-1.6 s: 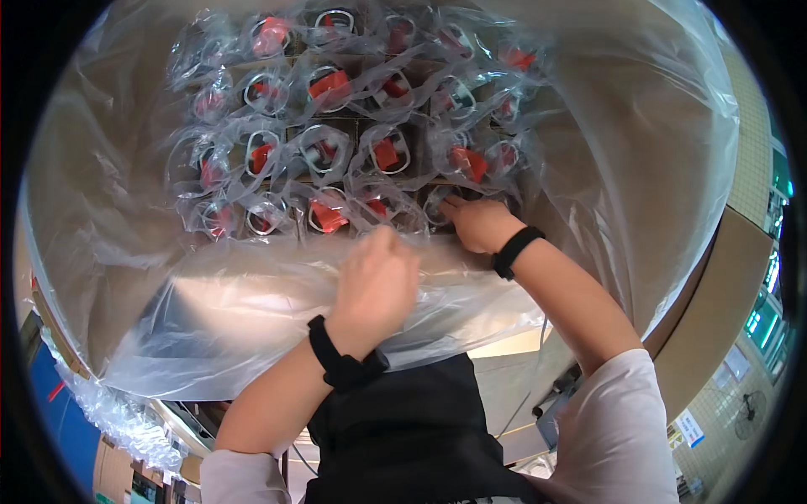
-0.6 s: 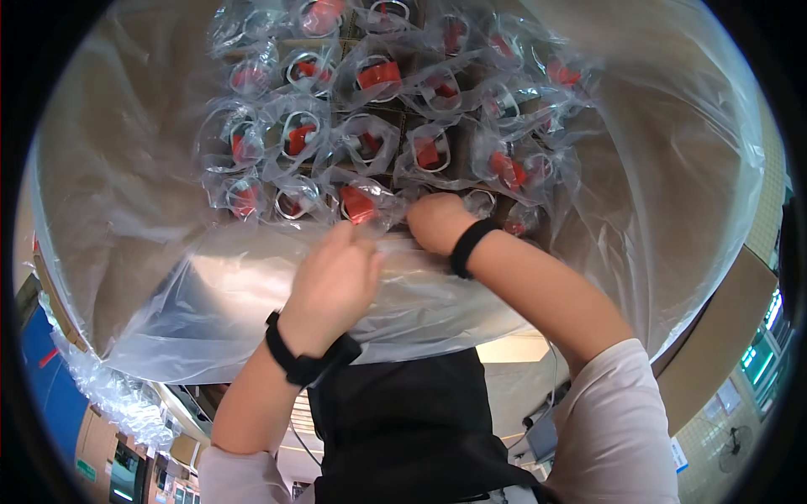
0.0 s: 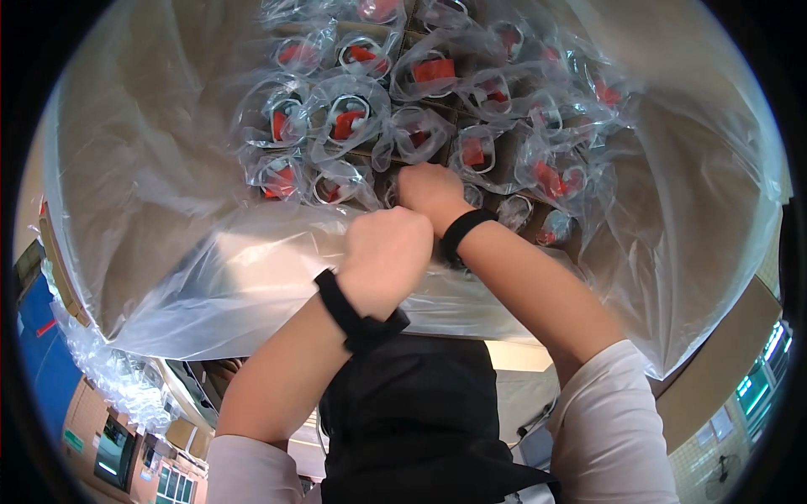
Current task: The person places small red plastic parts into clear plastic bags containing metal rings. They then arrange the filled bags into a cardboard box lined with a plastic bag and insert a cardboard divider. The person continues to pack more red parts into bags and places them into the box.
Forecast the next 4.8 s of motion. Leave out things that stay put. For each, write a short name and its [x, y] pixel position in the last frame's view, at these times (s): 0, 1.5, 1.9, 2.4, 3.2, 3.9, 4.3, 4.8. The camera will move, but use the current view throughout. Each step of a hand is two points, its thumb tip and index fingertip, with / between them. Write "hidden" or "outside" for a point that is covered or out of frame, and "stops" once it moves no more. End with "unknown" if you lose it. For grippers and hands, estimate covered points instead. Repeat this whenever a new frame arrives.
left hand: [411, 234]/[402, 230] [326, 222]/[323, 220] [324, 217]/[322, 217] [251, 221]/[250, 215] [265, 217]/[272, 198] [303, 189]/[301, 147] [338, 151]/[342, 124] [335, 163]/[345, 126]
right hand: [407, 200]/[414, 192] [364, 212]/[349, 188] [354, 211]/[348, 207] [284, 193]/[275, 184] [288, 201]/[294, 197] [346, 170]/[355, 132] [354, 145]/[363, 138] [372, 167]/[358, 130]

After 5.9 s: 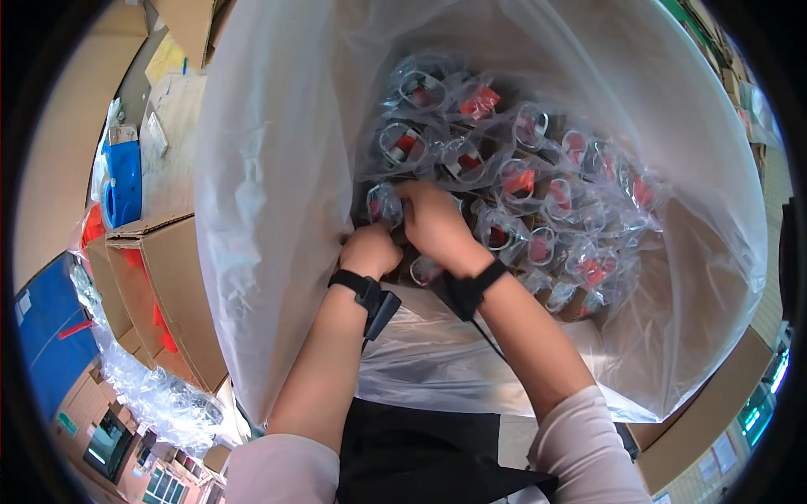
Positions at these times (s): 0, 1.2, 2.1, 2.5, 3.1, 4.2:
left hand: [393, 249]/[389, 234] [473, 251]/[479, 233] [479, 269]/[487, 232] [525, 260]/[537, 236] [514, 279]/[505, 267] [586, 270]/[581, 264]
right hand: [408, 218]/[400, 202] [490, 254]/[501, 236] [509, 282]/[507, 256] [534, 264]/[544, 242] [526, 260]/[521, 247] [582, 293]/[590, 279]

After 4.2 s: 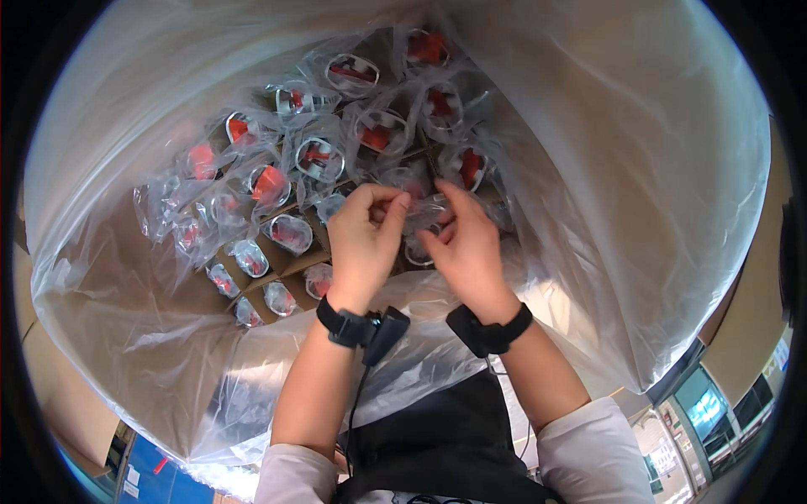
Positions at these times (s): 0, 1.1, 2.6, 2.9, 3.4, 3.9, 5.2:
left hand: [404, 204]/[398, 199] [387, 222]/[390, 191] [436, 186]/[428, 126] [445, 171]/[443, 126] [434, 187]/[433, 173] [375, 163]/[362, 131] [338, 200]/[333, 173]
right hand: [427, 231]/[431, 204] [412, 229]/[413, 210] [455, 129]/[471, 106] [461, 128]/[462, 118] [441, 136]/[433, 126] [395, 144]/[390, 127] [344, 157]/[347, 149]

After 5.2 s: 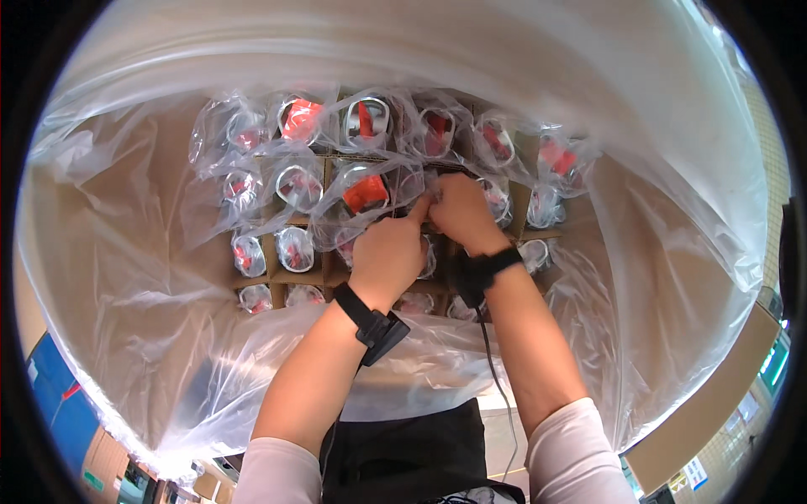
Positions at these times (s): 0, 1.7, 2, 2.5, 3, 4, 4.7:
left hand: [416, 240]/[419, 211] [299, 243]/[281, 226] [285, 228]/[269, 200] [311, 237]/[310, 195] [239, 240]/[235, 222] [242, 233]/[242, 222] [261, 173]/[260, 147]
right hand: [435, 202]/[437, 194] [360, 205]/[356, 189] [299, 196]/[292, 175] [315, 208]/[310, 184] [303, 200]/[304, 202] [232, 206]/[253, 206] [260, 142]/[262, 130]

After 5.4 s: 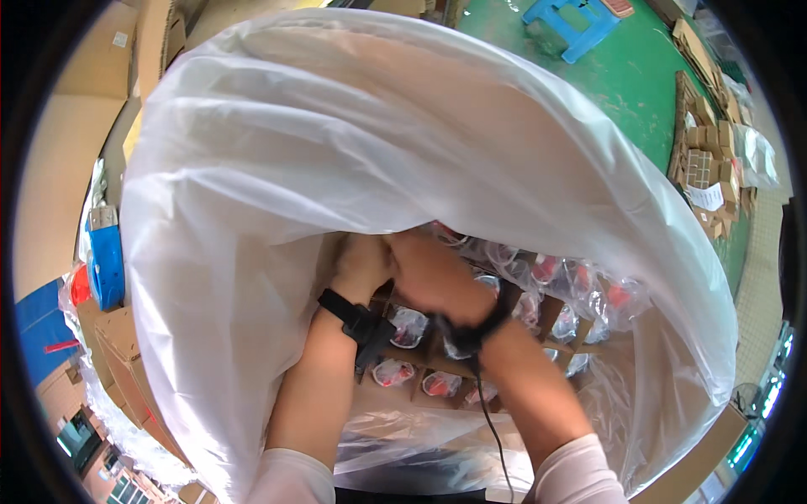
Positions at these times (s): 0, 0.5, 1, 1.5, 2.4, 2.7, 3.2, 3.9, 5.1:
left hand: [394, 233]/[391, 212] [431, 237]/[433, 225] [441, 253]/[444, 232] [446, 274]/[449, 240] [487, 271]/[490, 252] [482, 282]/[490, 261] [508, 293]/[514, 272] [519, 299]/[523, 277] [532, 322]/[536, 302]
right hand: [396, 260]/[386, 234] [447, 239]/[452, 225] [454, 236]/[447, 222] [457, 270]/[457, 238] [511, 274]/[516, 251] [493, 251]/[494, 232] [540, 305]/[541, 288] [547, 298]/[548, 282] [527, 347]/[530, 328]

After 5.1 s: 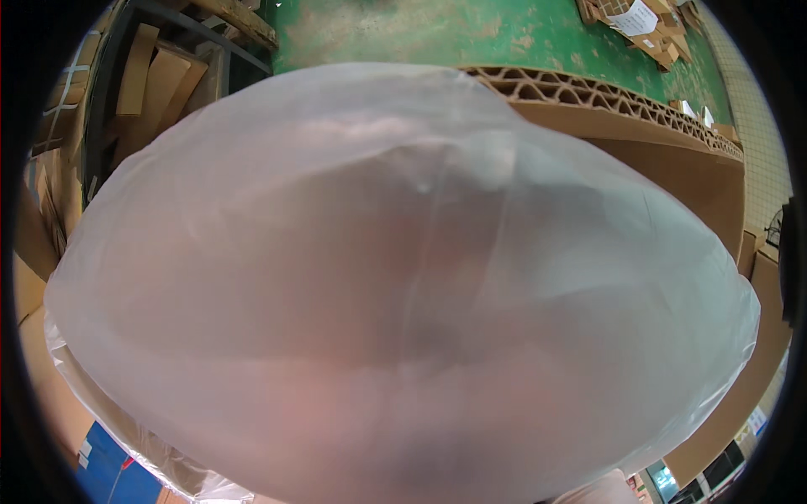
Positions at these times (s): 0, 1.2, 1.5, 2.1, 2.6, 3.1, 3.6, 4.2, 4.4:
left hand: [379, 273]/[377, 249] [421, 295]/[424, 273] [429, 307]/[432, 284] [374, 451]/[371, 414] [358, 482]/[363, 471] [231, 487]/[228, 477] [254, 503]/[255, 490] [193, 458]/[196, 444] [192, 452]/[193, 435]
right hand: [399, 301]/[398, 277] [521, 225]/[518, 202] [512, 189]/[508, 169] [424, 359]/[432, 305] [496, 476]/[499, 468] outside unknown

